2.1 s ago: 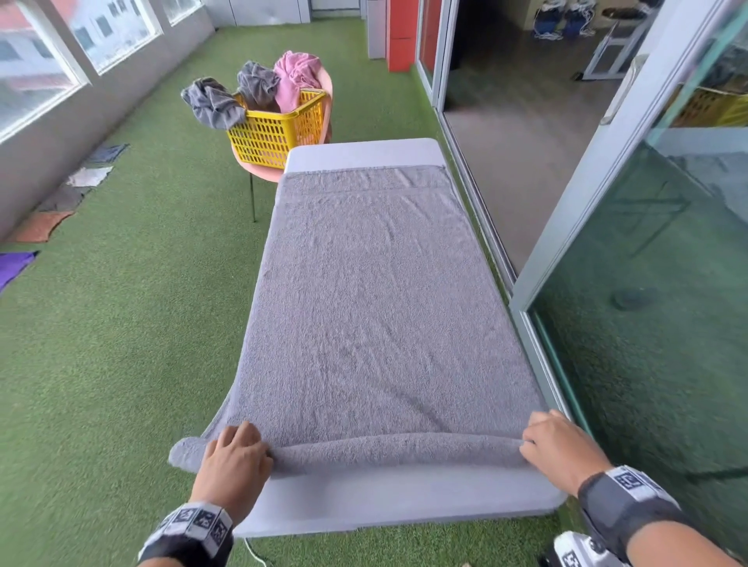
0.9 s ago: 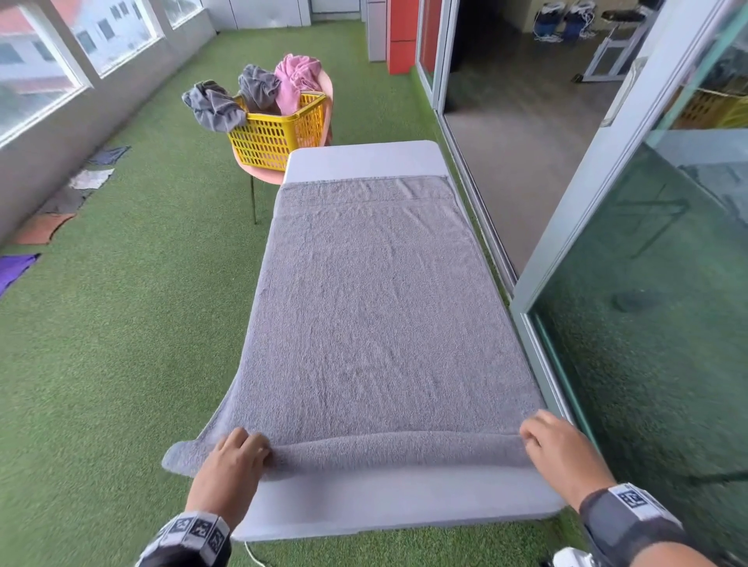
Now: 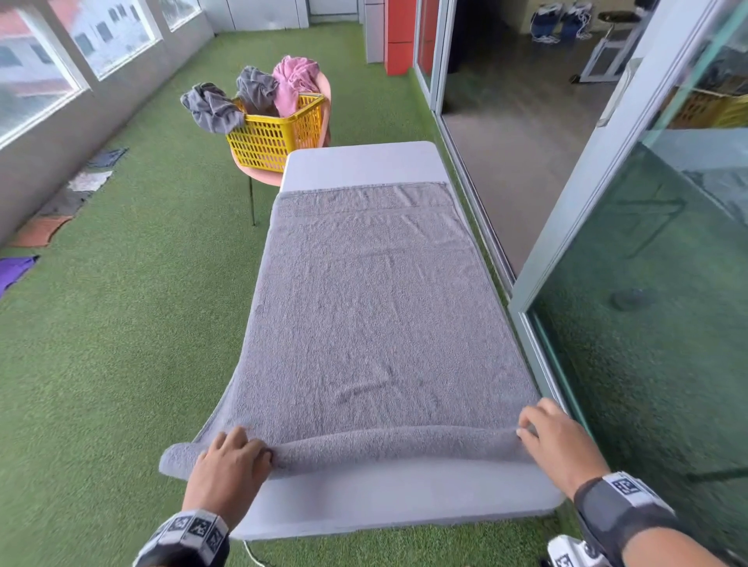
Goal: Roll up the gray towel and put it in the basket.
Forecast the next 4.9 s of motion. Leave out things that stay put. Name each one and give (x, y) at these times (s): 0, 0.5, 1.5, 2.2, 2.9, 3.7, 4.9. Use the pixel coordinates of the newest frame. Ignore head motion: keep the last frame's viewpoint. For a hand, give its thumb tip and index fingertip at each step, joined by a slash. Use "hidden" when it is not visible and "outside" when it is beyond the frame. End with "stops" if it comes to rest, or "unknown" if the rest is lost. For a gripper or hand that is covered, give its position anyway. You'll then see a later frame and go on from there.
gray towel: (372, 331) (373, 330) (373, 335) (371, 342) (373, 348) (370, 347) (372, 356)
left hand: (270, 460)/(264, 468) (265, 476)/(270, 446) (262, 465)/(268, 446) (265, 465)/(270, 457) (270, 467)/(268, 462) (273, 480)/(275, 445) (274, 470)/(278, 444)
right hand: (519, 430)/(524, 436) (518, 462)/(514, 454) (519, 462)/(505, 447) (521, 443)/(519, 447) (521, 450)/(535, 469) (516, 459)/(507, 452) (518, 461)/(524, 468)

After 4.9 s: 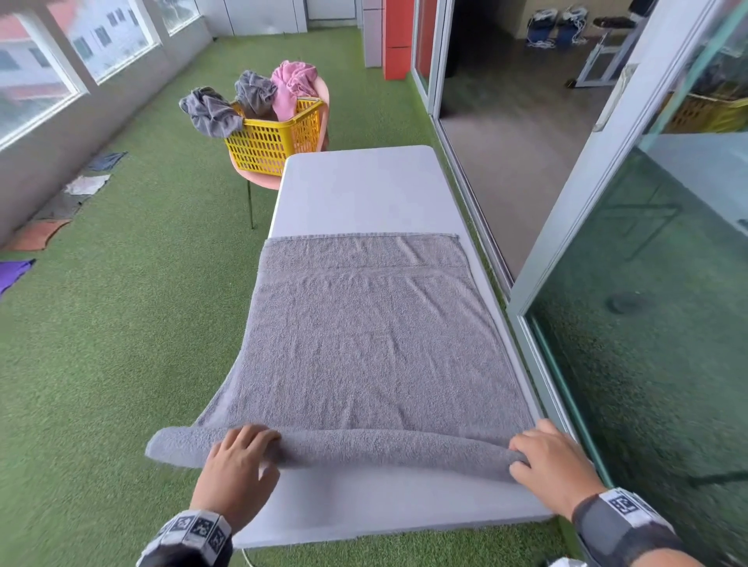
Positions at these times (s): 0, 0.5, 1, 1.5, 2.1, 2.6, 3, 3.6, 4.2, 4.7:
gray towel: (370, 360) (370, 367) (369, 371) (369, 369) (385, 390) (386, 403) (382, 398) (382, 386) (383, 393) (383, 395)
left hand: (272, 476)/(276, 450) (272, 459)/(271, 464) (273, 456)/(276, 445) (305, 478)/(303, 432) (342, 513)/(351, 457) (294, 545)/(296, 487) (292, 484)/(291, 479) (299, 502)/(294, 462) (288, 464)/(287, 458) (293, 485)/(290, 462)
right hand: (518, 466)/(524, 472) (519, 443)/(512, 447) (491, 467)/(488, 440) (473, 480)/(463, 415) (528, 507)/(518, 445) (529, 522)/(528, 484) (528, 462)/(529, 467) (534, 476)/(516, 449) (526, 439)/(521, 437) (523, 471)/(521, 464)

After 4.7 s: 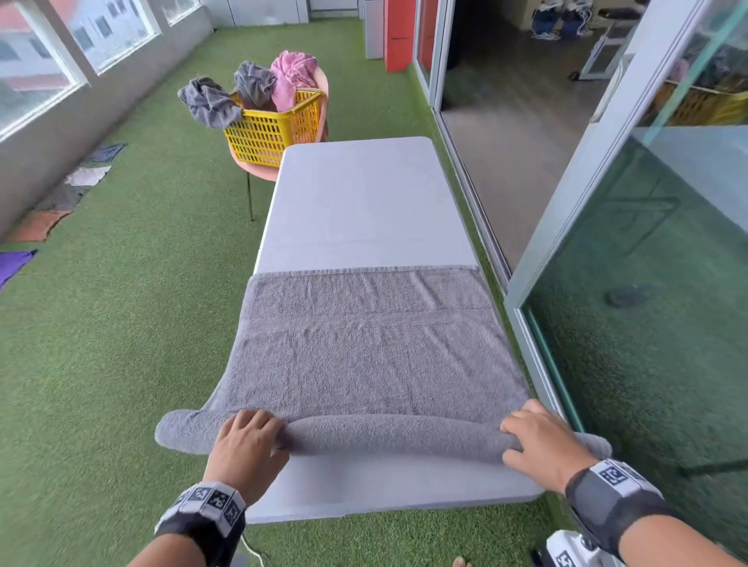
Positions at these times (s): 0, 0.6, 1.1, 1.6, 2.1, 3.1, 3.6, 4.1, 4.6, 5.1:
gray towel: (374, 379) (373, 386) (375, 387) (374, 399) (371, 394) (373, 383) (369, 402) (371, 401) (375, 423) (372, 406)
left hand: (285, 464)/(282, 442) (279, 449)/(281, 438) (291, 463)/(289, 434) (286, 449)/(283, 445) (290, 437)/(294, 422) (288, 440)/(296, 391) (296, 427)/(289, 435) (293, 440)/(296, 407) (296, 424)/(290, 437) (289, 406)/(290, 398)
right hand: (509, 451)/(508, 446) (506, 417)/(507, 420) (507, 448)/(502, 442) (500, 416)/(501, 417) (498, 425)/(503, 428) (492, 410)/(491, 411) (498, 398)/(489, 396) (476, 423)/(470, 410) (484, 416)/(485, 418) (468, 430)/(458, 400)

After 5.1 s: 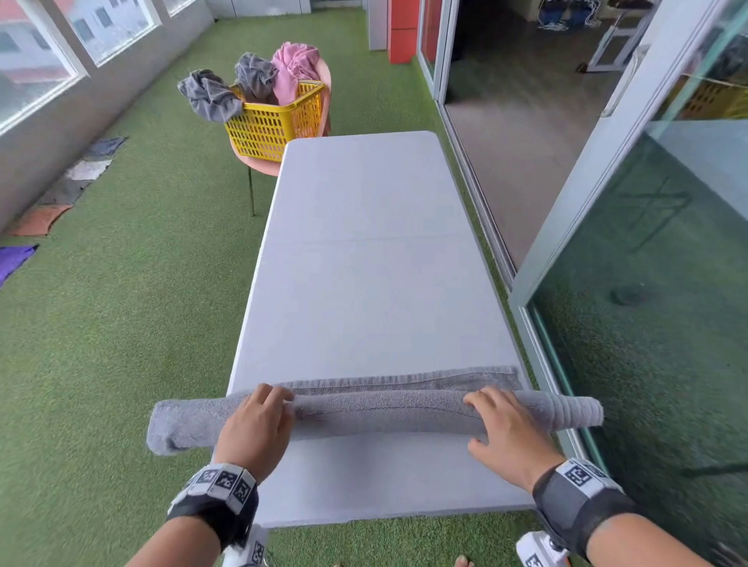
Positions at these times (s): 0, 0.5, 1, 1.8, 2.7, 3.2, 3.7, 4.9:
gray towel: (376, 412) (380, 426) (376, 396) (376, 393) (292, 450) (53, 453) outside (157, 121)
left hand: (291, 411)/(293, 403) (297, 417)/(295, 414) (258, 408)/(265, 368) (355, 409)/(359, 411) (271, 493)/(265, 415) (43, 499)/(19, 430) outside (148, 134)/(166, 118)
right hand: (475, 437)/(465, 405) (484, 410)/(489, 417) (500, 421)/(486, 380) (359, 435)/(412, 367) (317, 470)/(310, 402) (104, 453)/(79, 397) outside (170, 134)/(187, 119)

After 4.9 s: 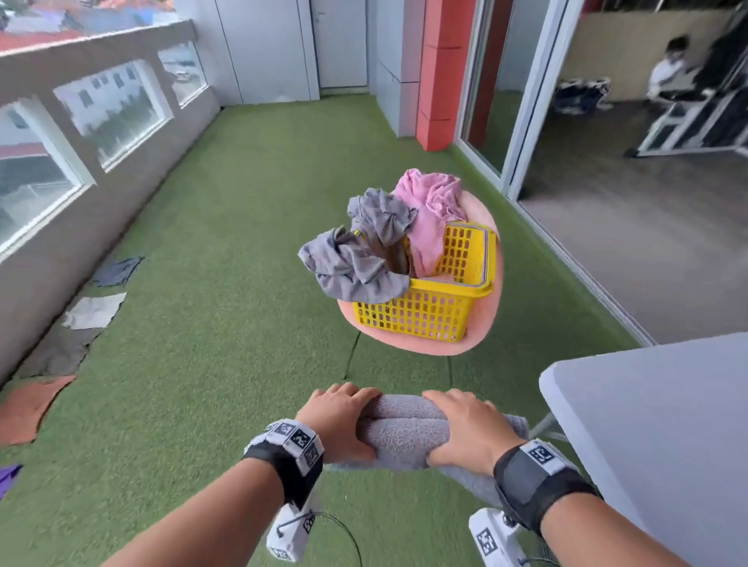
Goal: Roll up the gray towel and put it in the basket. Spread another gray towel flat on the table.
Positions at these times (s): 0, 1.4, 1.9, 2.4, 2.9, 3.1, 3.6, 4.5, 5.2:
gray towel: (403, 433) (419, 279) (431, 284) stops
gray towel: (351, 269) (351, 269) (351, 269) (351, 269) (356, 253) (355, 240) (363, 221) (386, 210) (346, 198)
left hand: (376, 454)/(381, 389) (404, 276)/(412, 265) (412, 247)/(408, 251) (365, 224)/(366, 224) (353, 253)/(356, 242) (366, 220)/(354, 225) (359, 167)/(357, 179) (383, 175)/(390, 174) (354, 160)/(345, 149)
right hand: (428, 456)/(425, 389) (426, 284)/(433, 273) (431, 257)/(433, 258) (394, 246)/(396, 245) (373, 245)/(371, 246) (365, 209)/(365, 208) (383, 182)/(388, 181) (384, 154)/(383, 168) (351, 160)/(360, 152)

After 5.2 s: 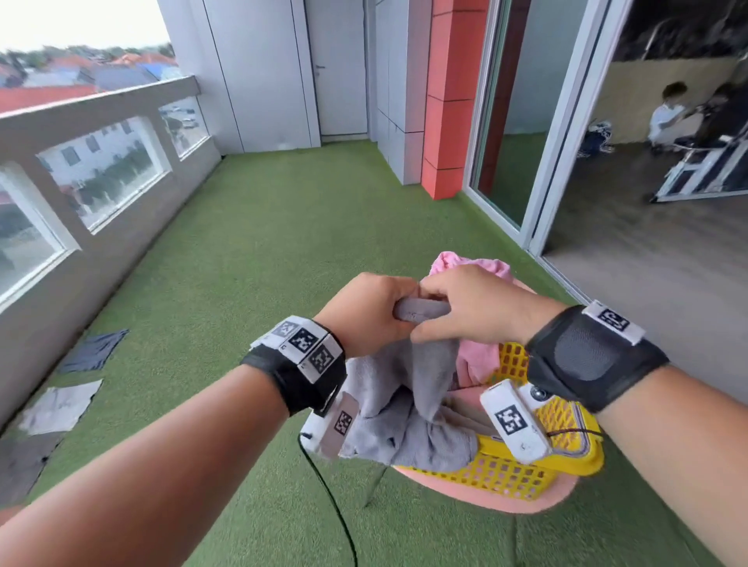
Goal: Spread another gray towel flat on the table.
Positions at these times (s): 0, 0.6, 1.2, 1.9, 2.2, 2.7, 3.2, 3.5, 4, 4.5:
gray towel: (403, 392) (358, 398) (396, 337) (319, 293) (242, 236) (194, 180) (41, 161) outside outside (51, 379)
left hand: (415, 325)/(402, 316) (302, 305)/(300, 311) (317, 296)/(304, 297) (96, 99)/(90, 104) outside outside unknown
right hand: (413, 333)/(429, 321) (431, 259)/(425, 258) (493, 178)/(480, 183) (432, 86)/(467, 82) outside outside unknown

